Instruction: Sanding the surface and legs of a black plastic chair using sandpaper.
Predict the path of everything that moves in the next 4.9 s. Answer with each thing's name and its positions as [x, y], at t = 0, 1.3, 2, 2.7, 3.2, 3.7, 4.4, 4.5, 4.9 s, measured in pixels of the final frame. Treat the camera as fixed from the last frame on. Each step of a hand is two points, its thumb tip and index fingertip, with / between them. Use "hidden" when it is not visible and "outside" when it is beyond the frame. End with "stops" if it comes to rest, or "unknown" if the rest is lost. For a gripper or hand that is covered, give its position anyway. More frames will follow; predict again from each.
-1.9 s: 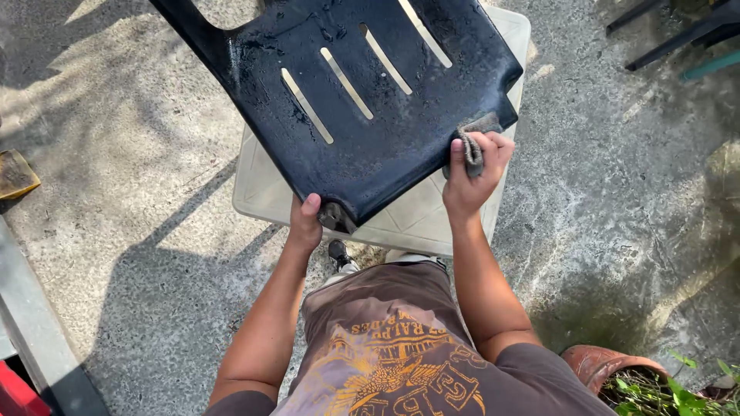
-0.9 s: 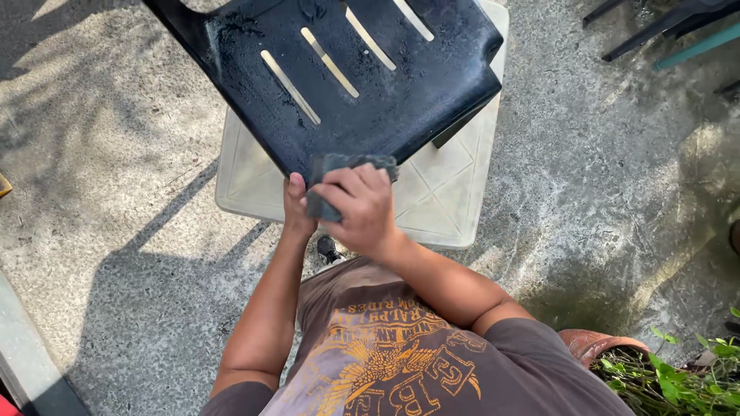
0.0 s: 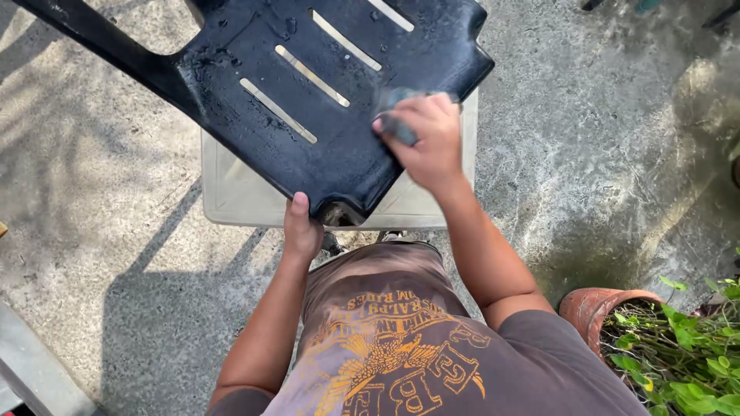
black plastic chair: [330, 64] [305, 64] [367, 27] [330, 96] [329, 100] [301, 82] [309, 89] [301, 106] [295, 94]
gray sandpaper sheet: [399, 113] [320, 143] [282, 100] [336, 166] [248, 103] [280, 99] [281, 121] [257, 135] [277, 144]
left hand: [296, 194]/[316, 169] [354, 183]/[343, 162] [325, 192]/[323, 148] [325, 175]/[326, 159] [320, 170]/[317, 150] [275, 130]/[277, 128] [273, 104]/[278, 100] [251, 97]/[258, 85] [264, 193]/[270, 161]
right hand: [376, 126]/[385, 120] [316, 204]/[306, 176] [290, 168]/[257, 131] [329, 212]/[314, 171] [274, 168]/[233, 113] [277, 155]/[270, 132] [258, 162]/[263, 125] [239, 173]/[243, 127] [267, 202]/[261, 172]

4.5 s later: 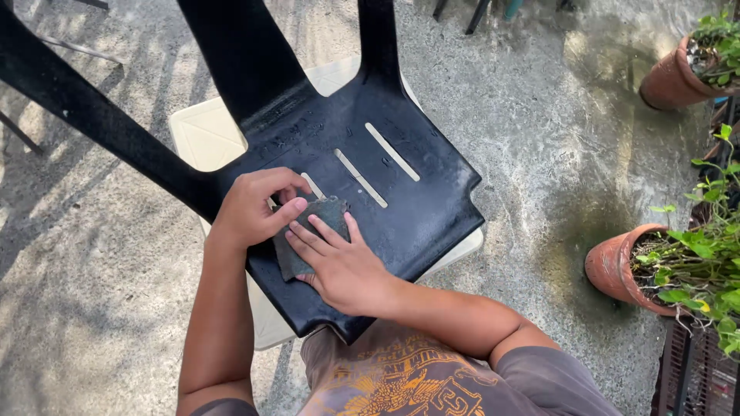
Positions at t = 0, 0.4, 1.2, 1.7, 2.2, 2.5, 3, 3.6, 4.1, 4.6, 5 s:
black plastic chair: [342, 191] [340, 183] [336, 182] [345, 167] [342, 170] [325, 172] [315, 178] [305, 188] [301, 193] [299, 184] [298, 173]
gray sandpaper sheet: [310, 233] [343, 232] [314, 176] [348, 199] [349, 207] [334, 209] [305, 209] [369, 202] [384, 177] [372, 166] [362, 214]
left hand: [303, 203]/[303, 191] [363, 281]/[350, 250] [339, 239]/[328, 210] [340, 189]/[334, 163] [394, 284]/[380, 237] [352, 233]/[345, 211] [361, 242]/[341, 218] [379, 240]/[356, 204] [388, 237]/[357, 197] [396, 241]/[365, 184] [358, 243]/[337, 179]
right hand: [310, 275]/[295, 232] [352, 288]/[332, 264] [324, 240]/[301, 183] [346, 267]/[335, 205] [377, 237]/[344, 203] [367, 250]/[342, 228] [323, 273]/[299, 230] [366, 248]/[356, 199] [359, 245]/[364, 174] [354, 226]/[346, 172] [340, 271]/[339, 218]

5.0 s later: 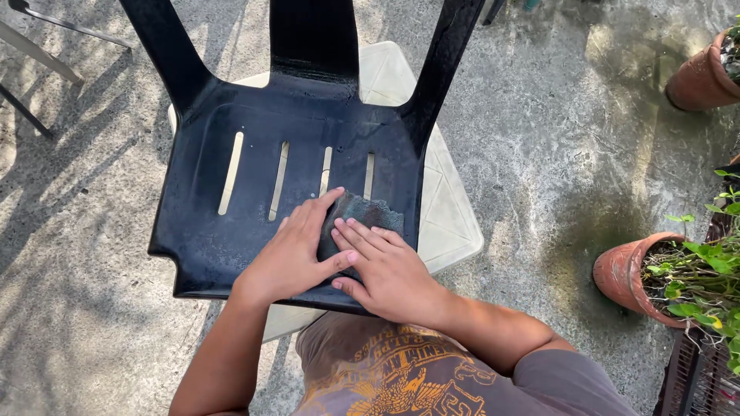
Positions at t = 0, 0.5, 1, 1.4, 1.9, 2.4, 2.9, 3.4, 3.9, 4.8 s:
black plastic chair: [301, 183] [290, 180] [303, 186] [287, 193] [292, 188] [290, 192] [287, 207] [290, 212] [304, 212] [297, 203]
gray sandpaper sheet: [363, 226] [368, 150] [381, 202] [363, 201] [337, 231] [333, 206] [323, 212] [331, 192] [363, 180] [339, 125]
left hand: [358, 256]/[339, 190] [378, 242]/[339, 190] [345, 215]/[324, 180] [378, 276]/[341, 214] [351, 257]/[326, 210] [349, 252]/[330, 212] [351, 254]/[325, 213] [371, 233]/[377, 186] [366, 231]/[366, 187] [351, 162]/[340, 114]
right hand: [337, 283]/[340, 229] [345, 190]/[349, 148] [337, 255]/[350, 204] [339, 265]/[329, 211] [323, 298]/[296, 252] [327, 262]/[309, 218] [339, 203]/[341, 203] [337, 216]/[339, 209] [351, 211]/[362, 215] [333, 219]/[353, 217]

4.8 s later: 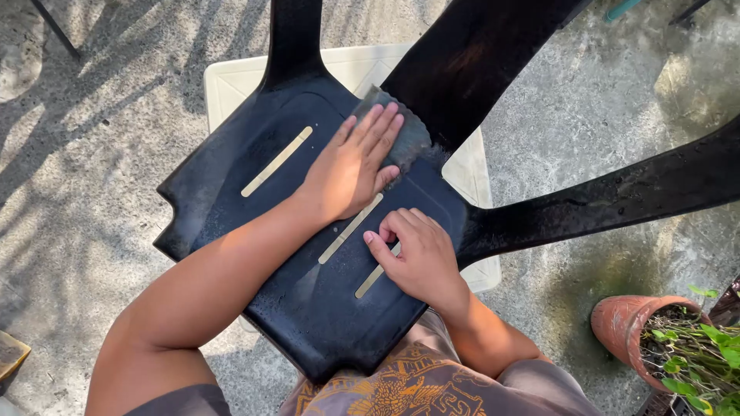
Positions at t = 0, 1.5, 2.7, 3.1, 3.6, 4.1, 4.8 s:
black plastic chair: [332, 210] [322, 174] [332, 175] [341, 194] [338, 202] [284, 216] [284, 216]
gray sandpaper sheet: [395, 129] [387, 221] [221, 158] [335, 290] [401, 266] [376, 314] [334, 331]
left hand: [398, 173]/[399, 118] [389, 289]/[409, 225] [208, 199]/[209, 156] [359, 336]/[369, 297] [398, 295]/[405, 261] [384, 344]/[380, 304] [327, 286]/[320, 300]
right hand: [368, 240]/[389, 241] [403, 185]/[405, 197] [315, 275]/[327, 273] [344, 248]/[352, 246] [405, 294]/[408, 283] [378, 316]/[383, 289] [363, 349]/[355, 303]

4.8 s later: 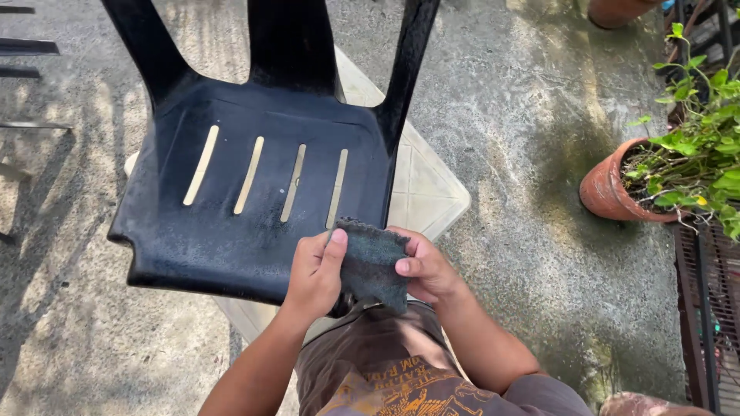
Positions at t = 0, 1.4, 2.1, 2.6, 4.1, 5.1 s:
black plastic chair: [272, 179] [301, 193] [295, 197] [291, 181] [295, 155] [254, 146]
gray sandpaper sheet: [372, 263] [393, 269] [387, 270] [408, 197] [415, 207] [372, 249]
left hand: [343, 228]/[347, 250] [431, 271]/[424, 221] [428, 274]/[417, 220] [444, 264]/[421, 205] [433, 173]/[413, 145] [305, 250]/[308, 223]
right hand: [401, 257]/[376, 237] [378, 303]/[384, 285] [357, 306]/[400, 238] [395, 221]/[396, 197] [403, 221]/[410, 181] [358, 267]/[366, 233]

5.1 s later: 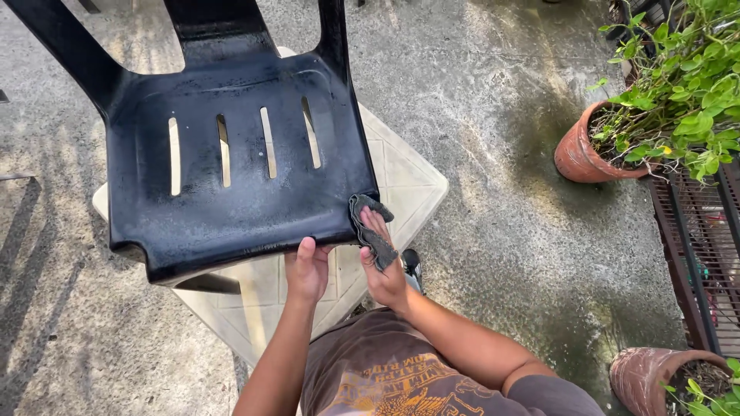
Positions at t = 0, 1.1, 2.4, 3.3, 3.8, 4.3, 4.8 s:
black plastic chair: [245, 146] [249, 151] [257, 160] [274, 142] [257, 145] [264, 147] [266, 151]
gray sandpaper sheet: [372, 229] [401, 206] [407, 203] [420, 198] [405, 206] [407, 233] [420, 217]
left hand: [308, 240]/[308, 216] [394, 218]/[388, 205] [404, 224]/[399, 187] [386, 220]/[388, 199] [381, 207]/[385, 195] [389, 218]/[390, 212] [376, 234]/[384, 222]
right hand: [361, 248]/[364, 215] [407, 210]/[392, 194] [409, 205]/[392, 199] [408, 217]/[405, 190] [399, 213]/[396, 192] [405, 222]/[395, 223] [417, 211]/[401, 208]

